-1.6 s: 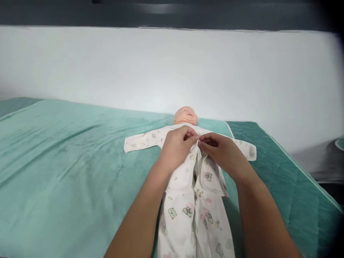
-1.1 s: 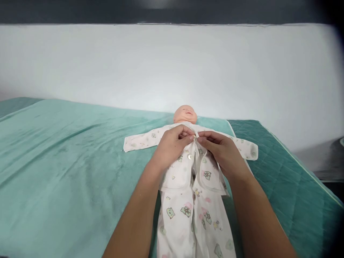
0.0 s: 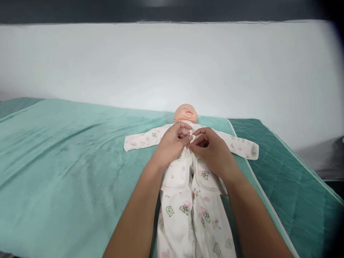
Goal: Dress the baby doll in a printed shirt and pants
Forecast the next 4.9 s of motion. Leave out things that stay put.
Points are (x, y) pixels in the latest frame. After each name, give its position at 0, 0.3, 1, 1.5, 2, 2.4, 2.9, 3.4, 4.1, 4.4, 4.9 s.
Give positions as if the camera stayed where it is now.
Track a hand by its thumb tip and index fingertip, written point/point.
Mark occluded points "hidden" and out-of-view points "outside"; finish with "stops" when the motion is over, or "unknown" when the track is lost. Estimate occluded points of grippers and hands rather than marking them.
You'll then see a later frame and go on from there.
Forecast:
printed baby shirt: (192, 156) (192, 156) (191, 156) (190, 155) (193, 157) (193, 162) (195, 162) (193, 163) (192, 165) (190, 169) (191, 164)
left hand: (195, 136)/(193, 131) (189, 134)/(193, 133) (188, 137)/(192, 137) (192, 139)/(191, 143) (195, 156)/(190, 159) (202, 152)/(196, 152) (201, 156)/(195, 153) (201, 157)/(191, 152) (201, 158)/(191, 153) (199, 157)/(192, 153) (199, 158)/(191, 148)
right hand: (190, 144)/(193, 137) (190, 143)/(193, 136) (191, 144)/(193, 137) (195, 154)/(201, 150) (201, 153)/(203, 161) (201, 149)/(203, 154) (199, 156)/(200, 153) (196, 160)/(196, 155) (192, 161)/(194, 157) (190, 162)/(192, 157) (195, 159)/(193, 155)

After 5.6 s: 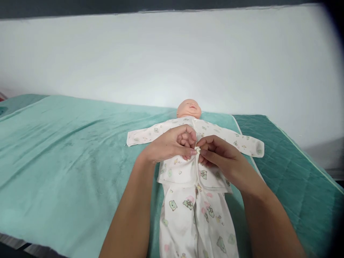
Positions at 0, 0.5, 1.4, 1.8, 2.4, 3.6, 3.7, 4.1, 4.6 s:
left hand: (200, 154)/(196, 144) (196, 150)/(196, 151) (198, 151)/(190, 150) (195, 152)/(191, 150) (201, 151)/(192, 150) (196, 141)/(189, 144) (190, 132)/(184, 135) (174, 124)/(173, 127) (180, 124)/(176, 131)
right hand: (201, 148)/(197, 148) (209, 144)/(207, 144) (200, 152)/(197, 135) (199, 153)/(195, 135) (198, 156)/(193, 135) (200, 153)/(196, 135) (202, 148)/(198, 134) (202, 143)/(200, 133) (199, 144)/(198, 130)

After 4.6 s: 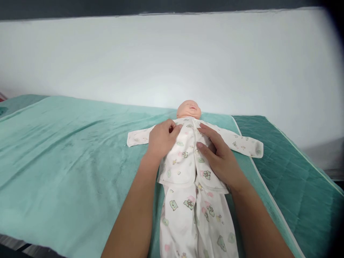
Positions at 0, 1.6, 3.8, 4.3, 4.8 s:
printed baby shirt: (193, 154) (194, 152) (195, 146) (193, 151) (197, 160)
left hand: (180, 125)/(177, 132) (141, 144)/(143, 130) unknown

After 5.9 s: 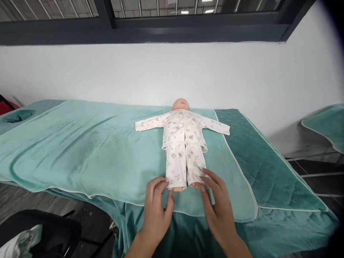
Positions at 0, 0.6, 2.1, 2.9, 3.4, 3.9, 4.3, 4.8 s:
printed baby shirt: (184, 128) (184, 128) (184, 128) (184, 128) (182, 127) (182, 121) stops
left hand: (169, 192)/(170, 183) (186, 186)/(190, 183) (167, 189)/(171, 185) (161, 139)/(160, 139) unknown
right hand: (203, 189)/(199, 180) (208, 189)/(205, 186) (189, 186)/(184, 185) (209, 138)/(210, 137) (195, 124)/(193, 128) (199, 128)/(201, 128) (188, 137)/(189, 136) (188, 142)/(185, 143)

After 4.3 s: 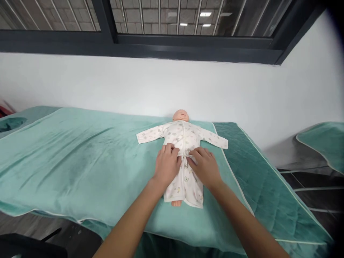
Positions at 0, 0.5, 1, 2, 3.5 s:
left hand: (178, 156)/(179, 152) (181, 162)/(183, 161) (163, 161)/(168, 157) (155, 157)/(157, 151) (138, 142)/(140, 136)
right hand: (190, 157)/(190, 156) (190, 164)/(187, 165) (200, 167)/(198, 161) (207, 166)/(205, 161) (227, 139)/(225, 135)

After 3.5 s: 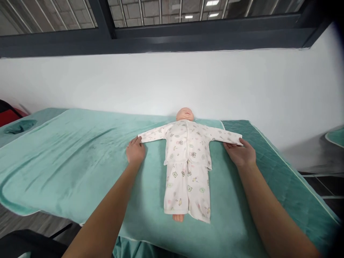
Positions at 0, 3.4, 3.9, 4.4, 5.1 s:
bundle of white clothes with teal print: hidden hidden hidden (104, 251) (164, 177)

